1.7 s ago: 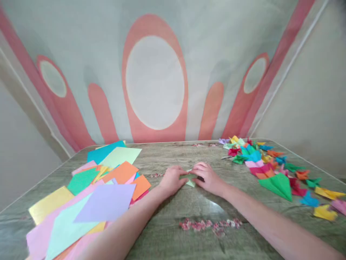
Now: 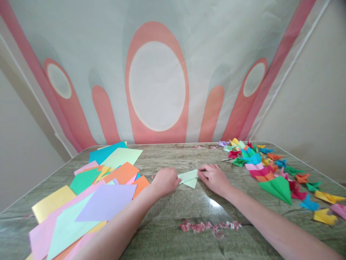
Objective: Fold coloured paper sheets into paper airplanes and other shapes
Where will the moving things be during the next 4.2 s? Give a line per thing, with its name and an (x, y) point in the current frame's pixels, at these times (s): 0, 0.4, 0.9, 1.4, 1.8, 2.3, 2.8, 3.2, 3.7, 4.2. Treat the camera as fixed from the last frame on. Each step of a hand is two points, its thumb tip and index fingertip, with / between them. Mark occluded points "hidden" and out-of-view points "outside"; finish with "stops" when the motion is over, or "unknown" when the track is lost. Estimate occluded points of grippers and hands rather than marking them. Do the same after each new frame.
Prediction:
left hand: (181, 180)/(176, 183) (184, 185)/(180, 175) (184, 190)/(179, 179) (184, 185)/(184, 178) (183, 174)/(187, 169) (183, 183)/(189, 183) (188, 180)/(187, 183) (185, 179)/(182, 181) (183, 177)/(180, 179) (183, 176)/(180, 178)
right hand: (199, 174)/(198, 176) (199, 175)/(197, 173) (197, 179)/(195, 171) (199, 178)/(196, 165) (201, 174)/(200, 172) (202, 180)/(200, 181) stops

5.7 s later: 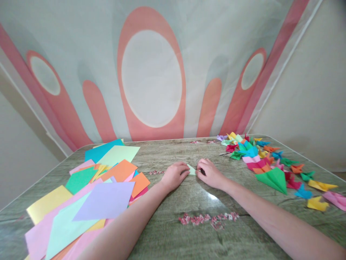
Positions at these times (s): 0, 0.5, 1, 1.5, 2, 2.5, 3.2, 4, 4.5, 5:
left hand: (189, 172)/(192, 171) (189, 173)/(191, 171) (189, 173)/(190, 171) (189, 173)/(190, 171) (188, 173)/(190, 170) (189, 173)/(191, 170) (178, 172)/(175, 156) (184, 174)/(183, 166) (183, 174)/(181, 167) (184, 175)/(181, 170)
right hand: (198, 171)/(199, 173) (198, 171)/(199, 172) (194, 177)/(190, 178) (197, 176)/(195, 180) (204, 172)/(204, 176) (195, 177)/(193, 178) (197, 177)/(194, 179) (197, 177)/(190, 177) (195, 173)/(192, 166) (197, 171)/(191, 165)

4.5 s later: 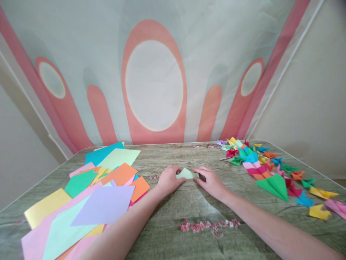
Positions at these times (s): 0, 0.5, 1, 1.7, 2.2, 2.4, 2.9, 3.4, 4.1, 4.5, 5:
folded pale green paper: (185, 174) (188, 174) (188, 170) (188, 167) (192, 170) (191, 172) (192, 172) (192, 171) (192, 172) stops
left hand: (184, 179)/(182, 172) (185, 180)/(182, 174) (184, 173)/(185, 174) (186, 172)/(188, 167) (188, 174)/(193, 171) (188, 174)/(193, 173) (189, 174)/(192, 174) (190, 175)/(192, 175) (190, 175)/(192, 175) (189, 177)/(192, 177) (189, 178)/(193, 178)
right hand: (196, 178)/(192, 171) (197, 176)/(192, 170) (199, 173)/(199, 169) (200, 170)/(199, 169) (199, 171)/(199, 169) (200, 171)/(199, 171) (199, 174)/(196, 174) (199, 174)/(195, 170) (198, 176)/(193, 172) (197, 177)/(193, 175) (197, 179)/(192, 178)

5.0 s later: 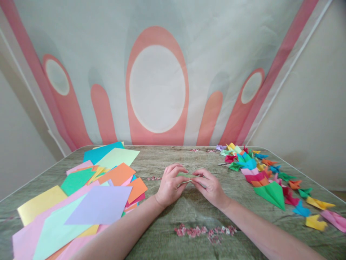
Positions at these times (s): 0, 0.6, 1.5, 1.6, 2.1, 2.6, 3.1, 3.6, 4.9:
folded pale green paper: (188, 177) (190, 177) (190, 177) (188, 174) (188, 175) (189, 169) stops
left hand: (187, 181)/(191, 182) (188, 181)/(191, 182) (189, 181)/(189, 180) (187, 179)/(187, 175) (185, 177)/(186, 177) (179, 169)/(179, 169) (180, 170)/(179, 167) (180, 170)/(180, 167) (183, 172)/(183, 173)
right hand: (195, 182)/(190, 181) (194, 181)/(193, 182) (196, 180)/(192, 180) (198, 178)/(194, 178) (196, 178)/(194, 178) (197, 174)/(197, 177) (196, 175)/(196, 177) (197, 176)/(196, 177) (200, 171)/(196, 173)

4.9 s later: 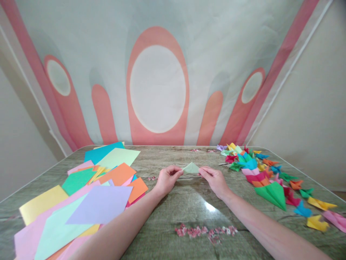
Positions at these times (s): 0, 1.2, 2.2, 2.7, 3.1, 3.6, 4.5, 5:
left hand: (183, 172)/(184, 173) (180, 168)/(179, 169) (181, 170)/(180, 171) (180, 169)/(179, 167) (180, 168)/(182, 171) stops
right hand: (200, 171)/(196, 173) (205, 166)/(201, 170) (198, 172)/(195, 177) (197, 173)/(196, 178) (199, 171)/(198, 177) (198, 173)/(196, 177) (200, 170)/(198, 173) (201, 169)/(199, 173)

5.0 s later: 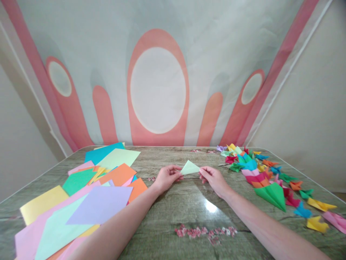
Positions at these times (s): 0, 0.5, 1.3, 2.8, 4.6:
folded pale green paper: (189, 168) (187, 172) (190, 175) (190, 183) (189, 182)
left hand: (184, 174)/(182, 170) (185, 183)/(185, 162) (194, 184)/(191, 170) (184, 186)/(192, 174) unknown
right hand: (201, 170)/(199, 173) (198, 173)/(197, 177) (194, 181)/(194, 170) (198, 180)/(190, 177) (196, 186)/(195, 187)

